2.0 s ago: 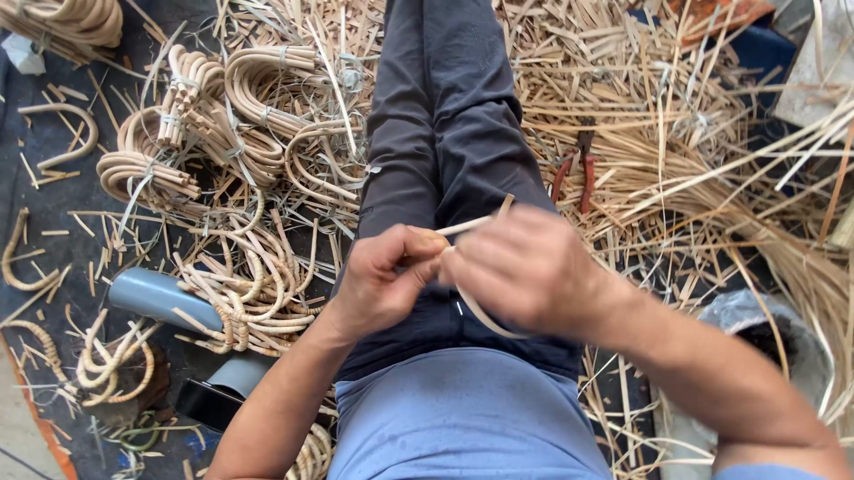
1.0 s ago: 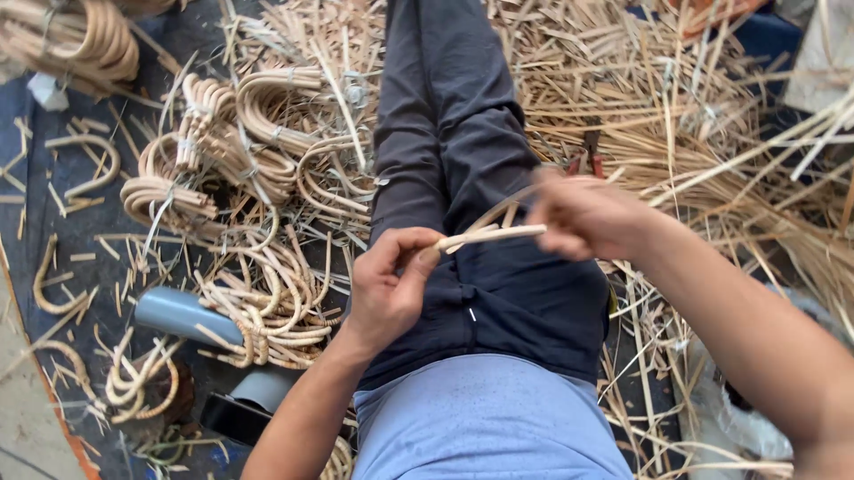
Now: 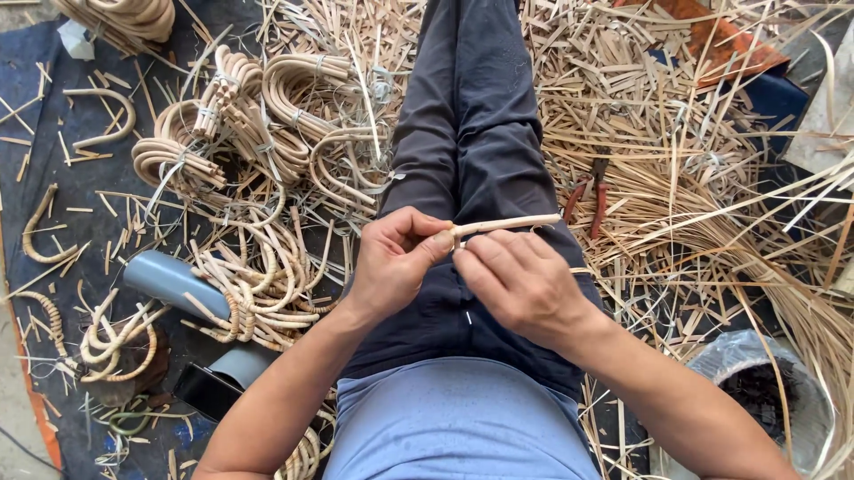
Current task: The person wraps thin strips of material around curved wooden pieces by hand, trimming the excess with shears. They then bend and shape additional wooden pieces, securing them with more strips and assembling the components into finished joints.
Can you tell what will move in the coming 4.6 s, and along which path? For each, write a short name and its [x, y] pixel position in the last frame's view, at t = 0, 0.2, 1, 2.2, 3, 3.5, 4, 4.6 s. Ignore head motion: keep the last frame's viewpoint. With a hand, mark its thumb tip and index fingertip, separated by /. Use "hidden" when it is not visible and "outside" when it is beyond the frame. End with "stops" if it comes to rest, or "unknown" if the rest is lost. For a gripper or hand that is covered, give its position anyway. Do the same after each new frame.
curved U-shaped rattan piece: [467, 229] [468, 236] [472, 269] [465, 240] [475, 269] [476, 265] [475, 239] [469, 232]
thin flat rattan strip: [462, 247] [536, 244] [592, 300] [475, 173] [482, 238] [478, 215] [450, 181] [456, 222]
left hand: [447, 236]/[449, 230] [449, 244]/[451, 237] [461, 275]/[454, 266] [446, 249]/[456, 238] [463, 278]/[454, 270] [459, 272]/[465, 256] [451, 250]/[457, 238] [444, 241]/[453, 232]
right hand: [472, 273]/[465, 251] [462, 276]/[457, 261] [463, 240]/[465, 247] [604, 188]/[592, 200] [463, 252]/[466, 242] [471, 218]/[475, 230] [502, 251]/[505, 247] [465, 287]/[456, 267]

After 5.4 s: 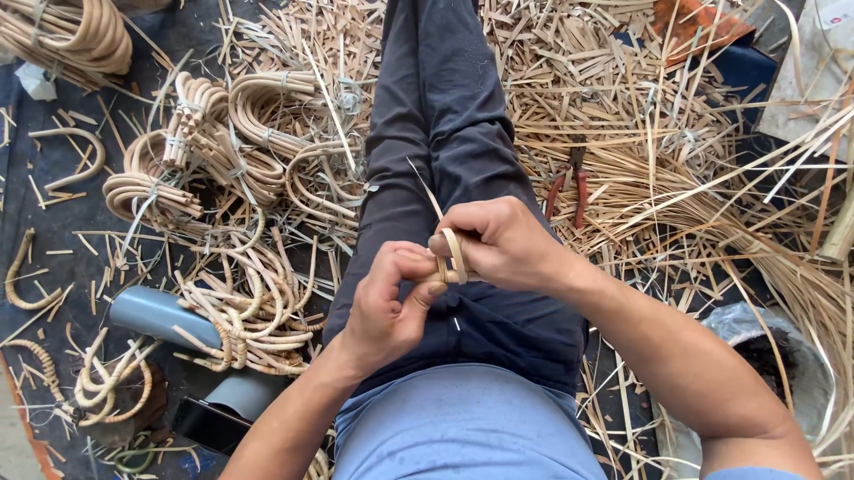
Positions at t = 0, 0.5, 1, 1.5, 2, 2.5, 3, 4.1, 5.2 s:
curved U-shaped rattan piece: [451, 276] [456, 268] [451, 238] [457, 248] [453, 271] [466, 272] [449, 227] [458, 255] [465, 266]
thin flat rattan strip: [450, 237] [457, 229] [432, 214] [442, 219] [555, 279] [428, 136] [429, 203] [417, 194] [441, 152]
left hand: [442, 284]/[426, 272] [433, 275]/[439, 258] [431, 250]/[437, 239] [438, 259]/[445, 248] [439, 281]/[428, 265] [447, 275]/[449, 260] [429, 238]/[437, 228] [440, 262]/[442, 246] [450, 276]/[447, 257]
right hand: [440, 245]/[442, 247] [449, 231]/[455, 239] [475, 259]/[475, 257] [440, 286]/[434, 272] [445, 245]/[442, 241] [435, 244]/[452, 263] [449, 263]/[446, 254] [454, 214]/[460, 216] [438, 238]/[459, 255]

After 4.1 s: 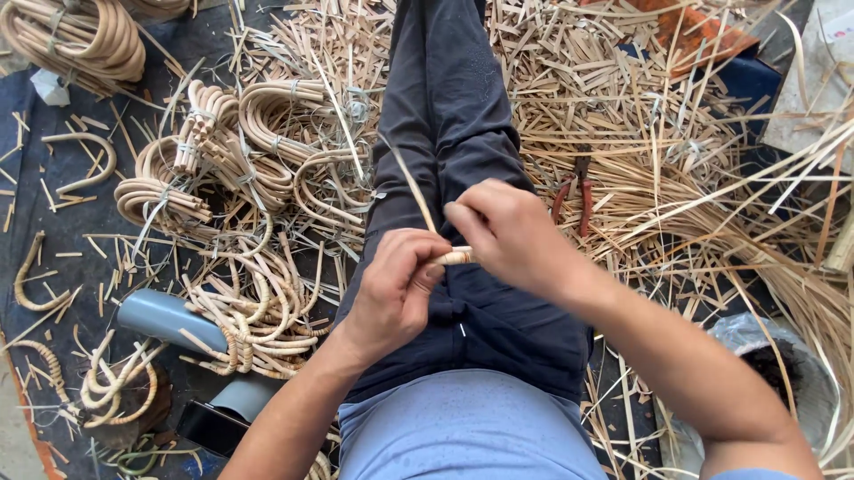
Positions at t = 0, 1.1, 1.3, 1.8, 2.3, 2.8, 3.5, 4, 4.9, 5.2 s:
curved U-shaped rattan piece: [458, 256] [464, 268] [463, 260] [453, 245] [472, 268] [474, 260] [464, 212] [457, 238] [462, 245] [483, 218]
thin flat rattan strip: [418, 196] [441, 156] [411, 201] [474, 356] [445, 119] [466, 122] [442, 240] [446, 343] [423, 288] [456, 352]
left hand: [440, 263]/[442, 247] [449, 277]/[447, 259] [447, 269]/[447, 254] [445, 255]/[454, 240] [450, 274]/[449, 255] [455, 268]/[461, 251] [433, 227]/[440, 216] [450, 245]/[459, 234] [455, 258]/[462, 241] [442, 235]/[453, 219]
right hand: [453, 217]/[460, 218] [437, 240]/[457, 258] [449, 210]/[462, 215] [455, 273]/[451, 267] [448, 237]/[462, 252] [454, 226]/[466, 245] [454, 252]/[449, 246] [457, 254]/[455, 248] [451, 245]/[459, 233] [456, 286]/[448, 278]

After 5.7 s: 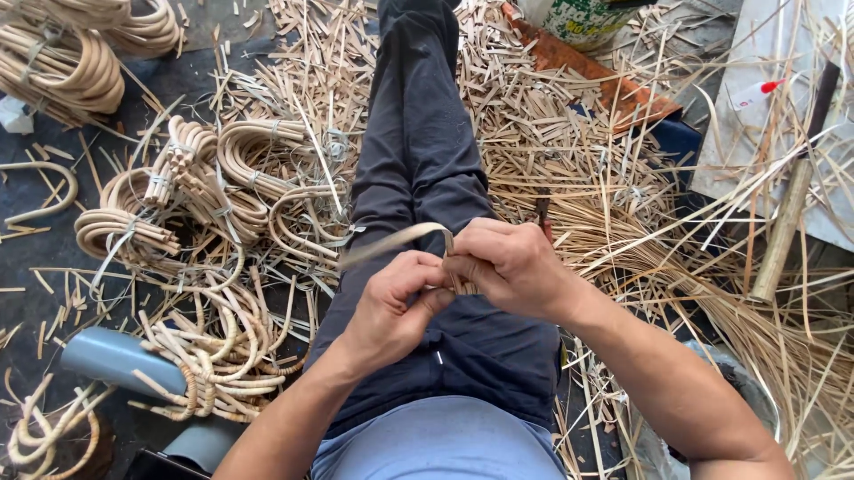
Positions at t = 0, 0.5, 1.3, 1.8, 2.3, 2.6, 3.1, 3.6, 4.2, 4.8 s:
curved U-shaped rattan piece: [464, 287] [475, 284] [470, 224] [440, 260] [475, 270] [461, 261] [466, 237] [465, 276] [471, 272] [454, 263]
thin flat rattan strip: [414, 232] [437, 169] [457, 280] [435, 343] [437, 179] [450, 284] [454, 322] [439, 240] [446, 283] [454, 331]
left hand: [447, 298]/[451, 283] [452, 291]/[444, 268] [428, 242]/[435, 237] [442, 274]/[446, 269] [448, 278]/[452, 261] [442, 269]/[446, 260] [436, 255]/[442, 249] [457, 288]/[454, 279] [449, 281]/[453, 267] [451, 275]/[457, 265]
right hand: [451, 263]/[456, 257] [451, 258]/[459, 271] [460, 266]/[455, 252] [444, 268]/[444, 259] [452, 247]/[463, 262] [458, 221]/[469, 230] [450, 291]/[445, 275] [451, 258]/[457, 252] [462, 226]/[469, 227] [453, 279]/[452, 269]

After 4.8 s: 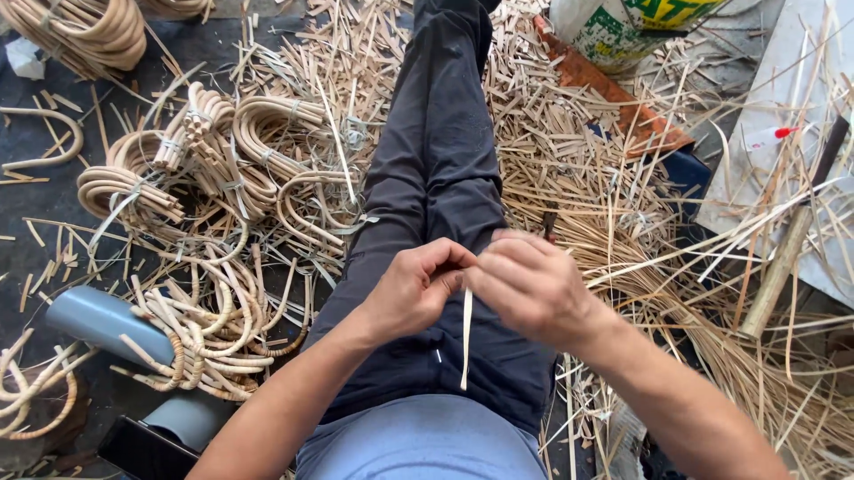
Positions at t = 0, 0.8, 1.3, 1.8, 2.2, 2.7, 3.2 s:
curved U-shaped rattan piece: [470, 264] [489, 254] [496, 257] [494, 282] [496, 284] [504, 247] [470, 282]
thin flat rattan strip: [467, 333] [463, 280] [480, 328] [482, 229] [483, 237] [467, 275] hidden
left hand: [463, 276]/[470, 267] [461, 270]/[465, 259] [462, 271]/[470, 262] [476, 284]/[473, 269] [475, 285]/[482, 271] [461, 272]/[467, 257] [439, 348]/[471, 327]
right hand: [470, 281]/[471, 271] [506, 238]/[509, 237] [473, 296]/[467, 289] [476, 257]/[486, 260] [482, 239]/[494, 253] [471, 286]/[477, 281] [459, 352]/[468, 351]

